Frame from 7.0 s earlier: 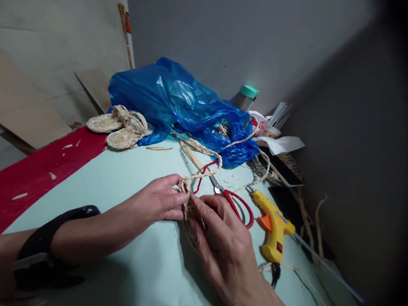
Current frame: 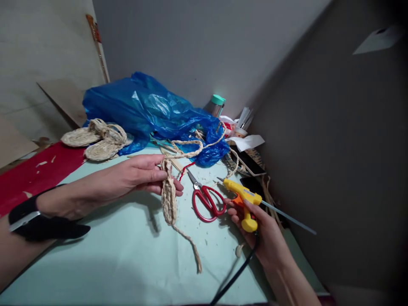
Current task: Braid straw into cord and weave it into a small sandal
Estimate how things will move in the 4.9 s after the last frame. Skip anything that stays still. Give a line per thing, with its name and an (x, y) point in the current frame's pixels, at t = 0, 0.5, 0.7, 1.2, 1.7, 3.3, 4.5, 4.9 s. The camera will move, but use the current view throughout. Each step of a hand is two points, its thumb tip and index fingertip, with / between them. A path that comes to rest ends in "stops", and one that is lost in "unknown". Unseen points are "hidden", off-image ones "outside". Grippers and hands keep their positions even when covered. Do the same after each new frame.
woven straw sole with trailing braided cord: (168, 194) (174, 217) (177, 222) (179, 210) (180, 210) (188, 193) (186, 195) (188, 197)
yellow hot glue gun: (245, 199) (237, 201) stops
left hand: (177, 173)/(181, 177) (186, 191)/(186, 196) (187, 198)/(194, 200) (187, 193)/(191, 197) (190, 191)/(192, 197) (182, 170)/(185, 168) (186, 196)/(187, 189) (189, 197)/(188, 192)
right hand: (240, 198)/(233, 200) (242, 209)/(245, 211) (211, 196)/(204, 178) (194, 202)/(190, 188) (193, 208)/(188, 194) (194, 202)/(189, 185) (198, 207)/(192, 197) (196, 206)/(193, 202)

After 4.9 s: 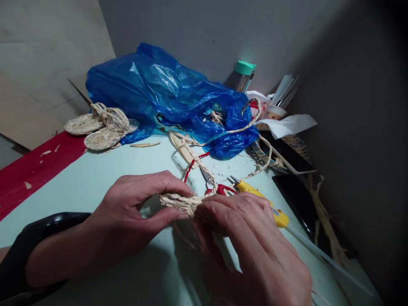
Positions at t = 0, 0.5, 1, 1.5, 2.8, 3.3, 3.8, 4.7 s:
woven straw sole with trailing braided cord: (191, 207) (189, 209) (191, 207) (197, 204) (188, 210) (193, 203) (199, 200) (199, 203)
left hand: (193, 206)/(193, 198) (186, 215)/(197, 207) (189, 214)/(199, 203) (185, 157)/(191, 156) (199, 185)/(194, 178) unknown
right hand: (204, 221)/(198, 217) (204, 223)/(198, 221) (205, 224)/(199, 217) (211, 214)/(205, 210) (203, 224)/(191, 191) (206, 218)/(199, 190) (206, 216)/(200, 189) (210, 207)/(203, 188)

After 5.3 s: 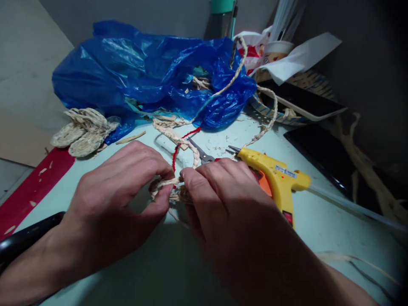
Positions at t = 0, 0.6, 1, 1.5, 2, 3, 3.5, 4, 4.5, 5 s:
woven straw sole with trailing braided cord: (178, 192) (189, 186) (186, 175) (180, 182) (178, 182) (178, 188) (175, 184) (182, 174) hidden (151, 207)
left hand: (173, 182)/(176, 184) (116, 146)/(129, 122) (135, 149)/(147, 124) (171, 189)/(166, 151) (168, 191)/(168, 162) (163, 189)/(173, 182) (169, 197)/(159, 136) (187, 184)/(187, 167) unknown
right hand: (187, 191)/(180, 172) (202, 189)/(190, 177) (201, 193)/(190, 166) (197, 192)/(187, 164) (199, 190)/(194, 164) (192, 196)/(176, 183) (191, 200)/(178, 190) (204, 190)/(193, 175) unknown

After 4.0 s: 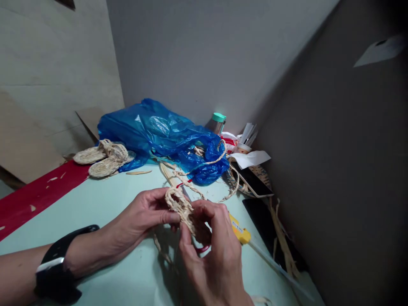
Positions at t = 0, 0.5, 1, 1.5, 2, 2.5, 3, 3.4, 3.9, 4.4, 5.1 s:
woven straw sole with trailing braided cord: (184, 212) (188, 207) (167, 225) (172, 218) (170, 219) (170, 225) (172, 228) (171, 231) (171, 222) (170, 221) (177, 220)
left hand: (186, 217)/(187, 209) (193, 208)/(193, 195) (175, 209)/(182, 196) (176, 203)/(187, 195) (175, 203)/(175, 198) (176, 211)/(175, 205) (179, 212)/(177, 220) (178, 213)/(175, 221) (175, 207)/(176, 204) (171, 208)/(173, 206) (169, 217)/(182, 214)
right hand: (192, 223)/(190, 213) (195, 231)/(199, 209) (191, 208)/(188, 208) (186, 222)/(183, 209) (181, 228)/(177, 212) (182, 216)/(178, 224) (181, 221)/(179, 233) (182, 234)/(174, 231) (171, 237)/(169, 218) (177, 241)/(170, 220) (183, 238)/(177, 220)

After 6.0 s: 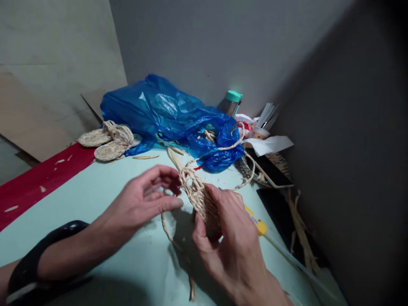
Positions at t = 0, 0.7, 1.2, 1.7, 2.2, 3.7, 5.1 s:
woven straw sole with trailing braided cord: (201, 200) (196, 197) (185, 205) (185, 205) (183, 203) (177, 216) (181, 211)
left hand: (188, 198)/(183, 177) (202, 188)/(210, 189) (194, 194)/(200, 192) (196, 193)/(199, 196) (195, 189)/(202, 187) (195, 200)/(206, 199) (191, 202)/(185, 219)
right hand: (202, 215)/(200, 191) (209, 214)/(205, 182) (203, 215)/(193, 187) (205, 213)/(198, 190) (198, 217)/(195, 192) (200, 207)/(194, 207) (208, 208)/(196, 198)

